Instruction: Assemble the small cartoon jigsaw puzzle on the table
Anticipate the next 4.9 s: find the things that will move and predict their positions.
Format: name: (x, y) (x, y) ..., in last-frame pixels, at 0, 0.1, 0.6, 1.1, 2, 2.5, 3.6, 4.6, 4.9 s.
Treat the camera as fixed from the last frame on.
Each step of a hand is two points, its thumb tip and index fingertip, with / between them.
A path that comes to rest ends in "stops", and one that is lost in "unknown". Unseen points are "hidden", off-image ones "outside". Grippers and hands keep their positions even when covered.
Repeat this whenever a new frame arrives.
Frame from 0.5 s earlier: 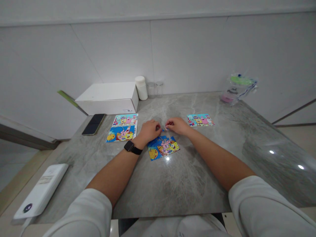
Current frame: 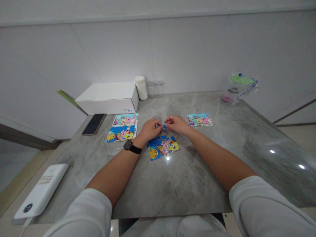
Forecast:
left hand: (162, 127)/(161, 128) (163, 127)/(161, 127) (155, 126)/(153, 125) (159, 130)/(159, 129) (161, 133)/(159, 135) (161, 130)/(159, 132) (154, 141)/(155, 140) (150, 144)/(151, 142) (151, 142)/(152, 142)
right hand: (166, 126)/(164, 124) (166, 126)/(165, 124) (164, 128)/(161, 127) (164, 131)/(162, 129) (166, 133)/(165, 132) (166, 127)/(163, 128) (166, 132)/(163, 132) (155, 142)/(154, 140) (156, 142)/(155, 141)

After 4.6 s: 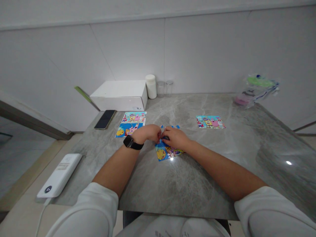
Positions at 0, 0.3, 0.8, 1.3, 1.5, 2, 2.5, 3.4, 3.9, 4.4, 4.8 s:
left hand: (157, 143)/(158, 141) (158, 141)/(159, 140) (158, 141)/(158, 140) (159, 141)/(159, 139) (158, 137)/(160, 136) (162, 141)/(159, 141) (160, 138)/(158, 140) (160, 133)/(159, 135) (160, 133)/(158, 130) (162, 134)/(159, 132) (158, 130)/(159, 130)
right hand: (162, 141)/(161, 139) (163, 141)/(162, 140) (164, 139)/(163, 139) (163, 142)/(162, 142) (163, 140)/(162, 141) (163, 136)/(164, 137) (170, 131)/(168, 129) (168, 130)/(166, 128) (166, 129)/(166, 131) (163, 130)/(163, 132) (167, 128)/(169, 131)

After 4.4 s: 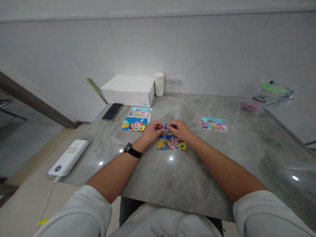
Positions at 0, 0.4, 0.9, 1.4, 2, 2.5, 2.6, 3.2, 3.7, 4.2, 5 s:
left hand: (166, 131)/(163, 129) (162, 127)/(163, 127) (162, 138)/(162, 137) (168, 137)/(168, 136) (169, 136)/(168, 131) (167, 136)/(167, 134) (165, 134)/(165, 130) (172, 140)/(171, 138) (172, 139)/(171, 138) (170, 139)/(171, 140) (166, 133)/(166, 133)
right hand: (167, 128)/(166, 130) (171, 126)/(173, 129) (170, 139)/(168, 137) (171, 136)/(169, 135) (173, 136)/(169, 134) (174, 136)/(170, 133) (174, 136)/(170, 133) (173, 137)/(171, 133) (176, 129)/(173, 128) (171, 142)/(172, 141) (173, 142)/(173, 143)

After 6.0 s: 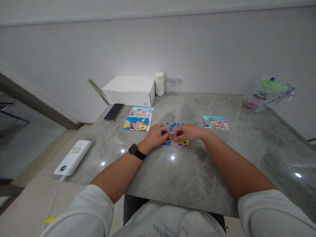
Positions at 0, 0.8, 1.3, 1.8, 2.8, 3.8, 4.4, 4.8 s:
blue cartoon jigsaw puzzle: (175, 140) (174, 140) (173, 140) (170, 142) (170, 140) (172, 137) (170, 136) (169, 137)
left hand: (169, 134)/(169, 134) (163, 128)/(164, 127) (161, 140)/(160, 136) (162, 139)/(161, 138) (162, 135)/(162, 134) (161, 138)/(158, 140) (165, 139)/(165, 135) (165, 143)/(166, 138)
right hand: (177, 141)/(176, 141) (172, 135)/(171, 134) (170, 136)/(169, 134) (167, 141)/(166, 140) (165, 140)/(165, 142) (169, 130)/(169, 133) (168, 138)/(166, 135) (169, 139)/(166, 138)

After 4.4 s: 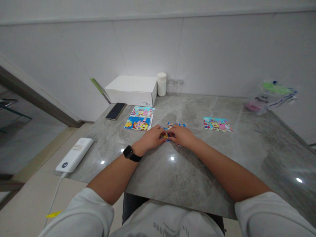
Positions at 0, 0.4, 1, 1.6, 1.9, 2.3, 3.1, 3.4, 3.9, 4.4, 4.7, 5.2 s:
blue cartoon jigsaw puzzle: (170, 136) (170, 137) (172, 139) (180, 139) (181, 139) (183, 140) (183, 141) (184, 142) (184, 142) (184, 143) (184, 143) (178, 141)
left hand: (166, 140)/(166, 135) (166, 143)/(166, 138) (163, 137)/(165, 137) (168, 140)/(171, 137) (175, 144)/(178, 140) (178, 147)/(180, 145) (176, 147)/(179, 144) (173, 144)/(176, 141) (178, 152)/(182, 148) (176, 150)/(177, 150) (172, 144)/(172, 143) (176, 139)/(176, 141)
right hand: (168, 138)/(167, 135) (170, 140)/(167, 138) (170, 135)/(169, 135) (179, 131)/(178, 131) (186, 141)/(184, 137) (183, 139)/(181, 138) (180, 131)/(180, 131) (182, 141)/(180, 139) (181, 140)/(181, 139) (182, 140)/(181, 140) (182, 140)/(181, 140) (178, 136)/(177, 137)

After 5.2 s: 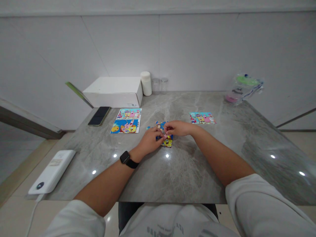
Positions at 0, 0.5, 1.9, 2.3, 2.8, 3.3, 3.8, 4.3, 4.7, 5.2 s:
left hand: (166, 137)/(165, 139) (165, 137)/(164, 138) (161, 133)/(162, 134) (157, 131)/(158, 130) (166, 145)/(164, 138) (164, 138)/(163, 137) (160, 129)/(159, 131) (158, 127)/(157, 130) (158, 127)/(157, 129) (161, 129)/(160, 132)
right hand: (167, 134)/(166, 135) (164, 135)/(165, 136) (163, 139)/(164, 138) (164, 134)/(166, 134) (167, 140)/(166, 139) (165, 137)/(165, 136) (161, 128)/(161, 127) (161, 129)/(161, 129) (165, 131)/(164, 130) (159, 128)/(161, 130)

